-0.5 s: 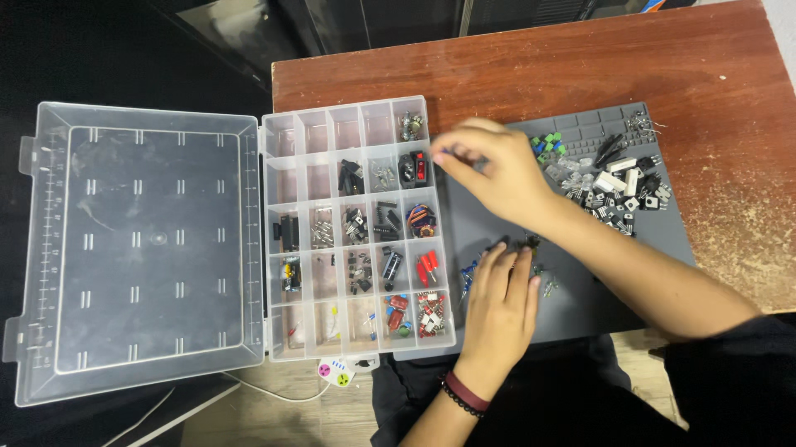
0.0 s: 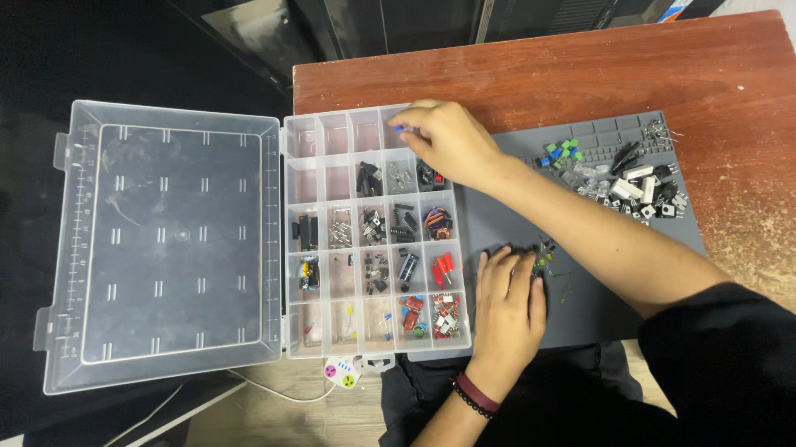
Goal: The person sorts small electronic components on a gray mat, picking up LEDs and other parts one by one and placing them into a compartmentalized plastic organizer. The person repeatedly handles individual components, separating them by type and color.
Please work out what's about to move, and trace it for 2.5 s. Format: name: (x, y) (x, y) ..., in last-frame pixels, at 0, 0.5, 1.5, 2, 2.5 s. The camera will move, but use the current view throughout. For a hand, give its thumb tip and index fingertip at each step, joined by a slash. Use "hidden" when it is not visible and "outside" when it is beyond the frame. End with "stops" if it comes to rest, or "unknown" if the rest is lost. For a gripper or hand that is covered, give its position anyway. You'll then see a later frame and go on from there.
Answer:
small silver and black component: hidden hidden hidden (592, 210) (551, 269)
left hand: (535, 281)/(534, 256) (530, 282)/(537, 263) (529, 279)/(539, 265) (542, 288)/(538, 263) (548, 283)/(550, 267)
right hand: (404, 134)/(391, 126) (449, 123)/(434, 121) (596, 214)/(580, 197) (591, 220)/(590, 204) (549, 281)/(572, 283)

